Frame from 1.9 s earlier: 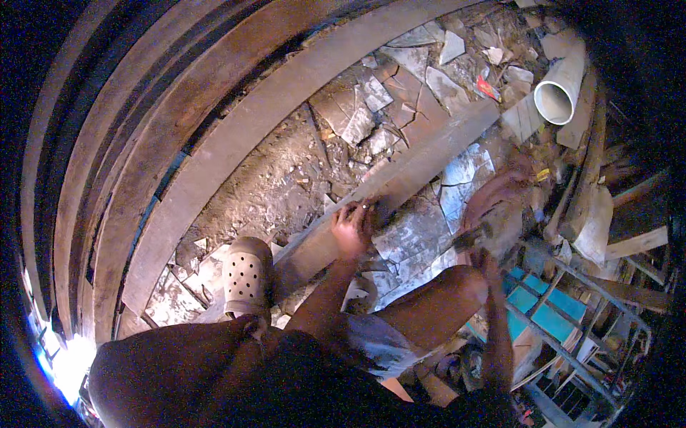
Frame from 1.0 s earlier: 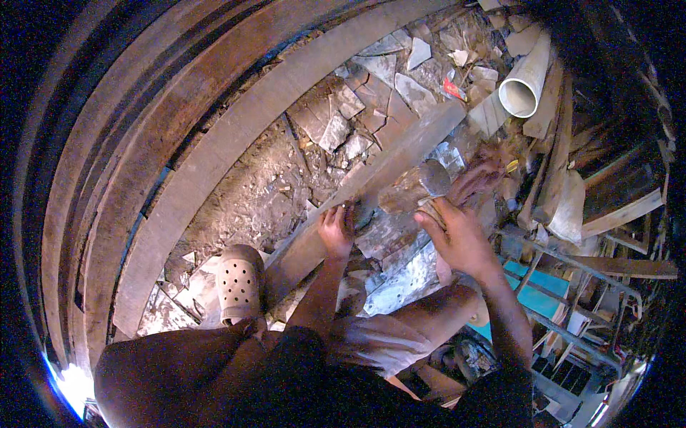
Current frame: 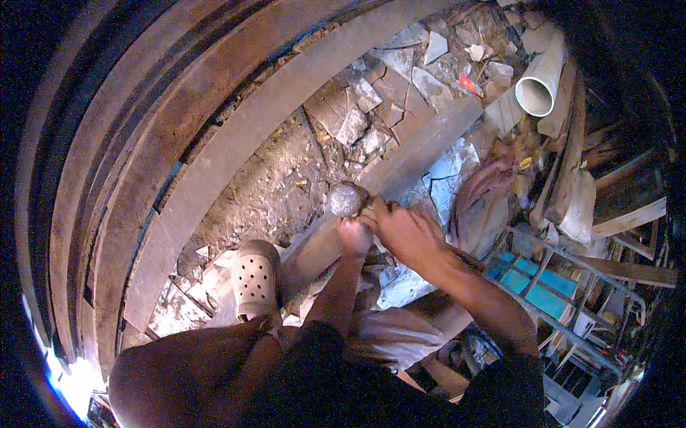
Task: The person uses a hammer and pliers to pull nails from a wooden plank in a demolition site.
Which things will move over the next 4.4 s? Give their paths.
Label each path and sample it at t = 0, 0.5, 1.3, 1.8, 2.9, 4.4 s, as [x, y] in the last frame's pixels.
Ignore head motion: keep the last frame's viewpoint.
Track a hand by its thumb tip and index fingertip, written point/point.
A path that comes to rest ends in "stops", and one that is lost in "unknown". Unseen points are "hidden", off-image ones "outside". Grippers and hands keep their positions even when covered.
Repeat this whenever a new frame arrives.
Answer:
short sledge hammer with wooden handle: [354, 203] [362, 211] [326, 235] [341, 216] [323, 262] [359, 248]
left hand: [369, 219]/[366, 212] [371, 218]/[368, 210] [364, 211]/[358, 203] [355, 213]/[351, 204] [363, 217]/[359, 202] [356, 217]/[355, 204]
right hand: [371, 223]/[384, 209] [376, 228]/[386, 214] [362, 240]/[363, 216] [362, 248]/[361, 226] [363, 286]/[363, 265] [378, 273]/[383, 257]

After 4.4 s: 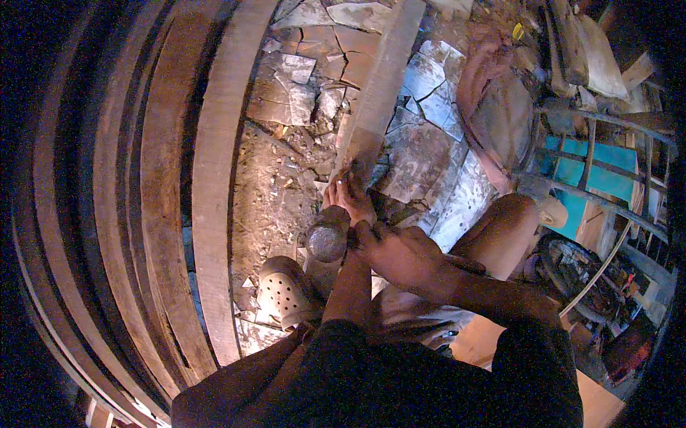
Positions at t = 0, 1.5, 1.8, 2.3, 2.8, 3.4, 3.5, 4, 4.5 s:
short sledge hammer with wooden handle: [334, 235] [311, 227] [315, 208] [313, 238] [328, 239] [307, 232] [323, 249] [333, 195] [320, 207]
left hand: [352, 184]/[344, 173] [350, 182]/[346, 169] [340, 172]/[335, 159] [354, 182]/[344, 172] [367, 182]/[352, 168] [344, 179]/[338, 171] [359, 177]/[353, 168] [351, 177]/[343, 167] [350, 181]/[341, 171]
right hand: [368, 250]/[367, 232] [350, 240]/[349, 217] [354, 223]/[350, 209] [350, 238]/[344, 215] [370, 236]/[367, 219] [347, 234]/[336, 204] [366, 238]/[357, 209] [365, 222]/[358, 196] [366, 217]/[354, 191]

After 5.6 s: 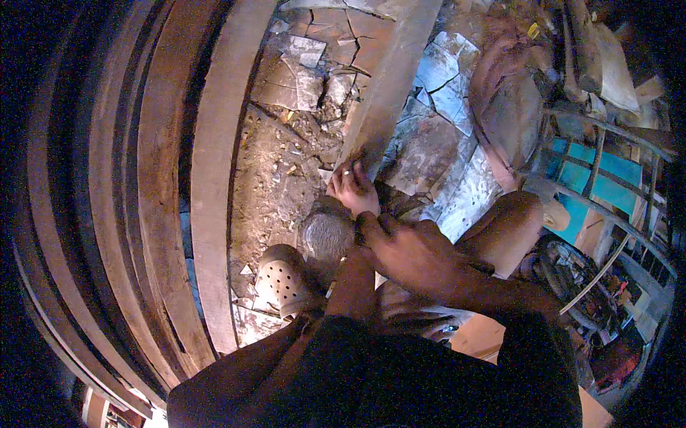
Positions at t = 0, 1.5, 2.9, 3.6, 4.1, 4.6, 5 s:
short sledge hammer with wooden handle: [332, 230] [336, 232] [331, 222] [323, 229] [318, 210] [340, 182] [342, 189]
right hand: [373, 249]/[373, 218] [369, 252]/[372, 231] [372, 238]/[376, 213] [365, 246]/[364, 224] [360, 220]/[360, 197] [371, 201]/[372, 180] [365, 192]/[362, 165]

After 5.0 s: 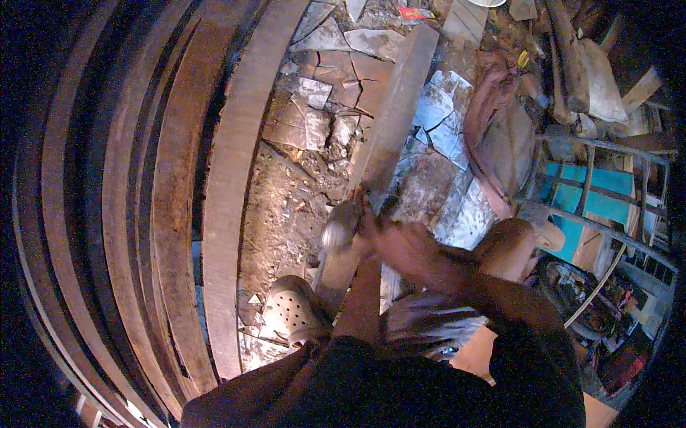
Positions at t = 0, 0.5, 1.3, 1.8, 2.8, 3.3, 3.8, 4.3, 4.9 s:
short sledge hammer with wooden handle: [345, 226] [344, 201] [360, 264] [340, 262] [332, 213] [329, 205] [321, 206] [349, 194] [347, 201]
small metal nail: hidden hidden [350, 197] [357, 196] hidden hidden hidden [363, 192] [364, 191]
left hand: [363, 198]/[357, 189] [363, 204]/[357, 197] [360, 204]/[355, 197] [365, 197]/[362, 187] [366, 201]/[361, 193] [373, 207]/[367, 200] [375, 205]/[368, 200] [376, 204]/[365, 190] [377, 199]/[371, 194]
right hand: [366, 228]/[363, 204] [367, 228]/[370, 208] [369, 288]/[383, 266] [375, 273]/[371, 248] [359, 235]/[357, 203] [355, 222]/[361, 197] [345, 227]/[353, 200] [362, 217]/[365, 195] [372, 215]/[378, 191]

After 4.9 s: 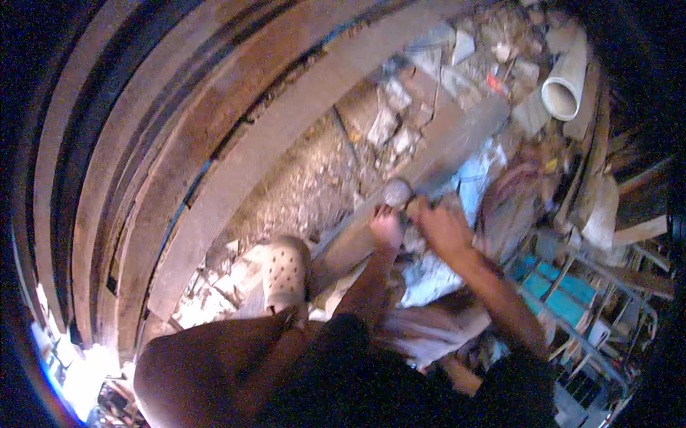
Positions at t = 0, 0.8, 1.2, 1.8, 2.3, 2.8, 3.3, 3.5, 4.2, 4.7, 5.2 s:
short sledge hammer with wooden handle: [401, 197] [395, 183] [383, 175] [386, 176] [386, 173] [397, 206] [462, 244] [449, 248] [410, 231] [399, 224] [401, 232]
small metal nail: [396, 199] [398, 198] [393, 197] [394, 197] [351, 212] [348, 205] [393, 192] [394, 193] [377, 197] [374, 196] [381, 189]
left hand: [403, 211]/[400, 204] [402, 215]/[399, 199] [398, 210]/[395, 195] [402, 210]/[399, 192] [352, 211]/[340, 198] [351, 205]/[346, 196] [399, 203]/[394, 195] [399, 199]/[395, 192] [375, 198]/[371, 193] [380, 186]/[375, 181] [392, 196]/[389, 191]
right hand: [417, 218]/[428, 202] [407, 205]/[420, 191] [397, 196]/[410, 182] [402, 196]/[417, 183] [398, 191]/[414, 185] [408, 223]/[418, 218] [461, 252]/[458, 260] [449, 247]/[441, 257] [422, 230]/[411, 236] [405, 231]/[392, 234] [408, 237]/[396, 241]

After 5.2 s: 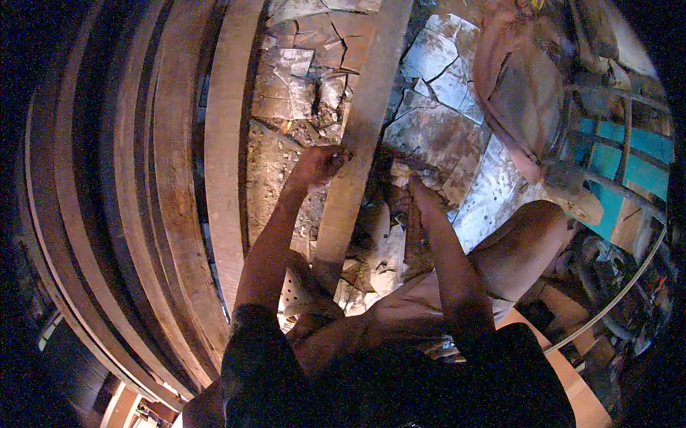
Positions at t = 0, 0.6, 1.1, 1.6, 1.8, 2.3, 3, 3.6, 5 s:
short sledge hammer with wooden handle: [413, 177] [410, 181] [404, 181] [407, 180] [456, 164] [439, 183] [416, 183] [454, 173] [391, 173]
small metal nail: [341, 156] [339, 158] [334, 160] [337, 156] [327, 158] [307, 157] [339, 151] [330, 158] hidden
left hand: [355, 157]/[353, 152] [342, 160]/[342, 157] [336, 160]/[337, 161] [339, 158]/[341, 150] [329, 159]/[325, 158] [318, 152]/[312, 144] [338, 156]/[338, 152] [328, 161]/[329, 156] [244, 133]/[259, 140]
right hand: [422, 178]/[414, 188] [410, 180]/[404, 195] [406, 183]/[400, 197] [411, 176]/[401, 192] [451, 165]/[441, 171] [430, 176]/[419, 182] [416, 178]/[408, 190] [450, 170]/[441, 177] [400, 173]/[391, 183]

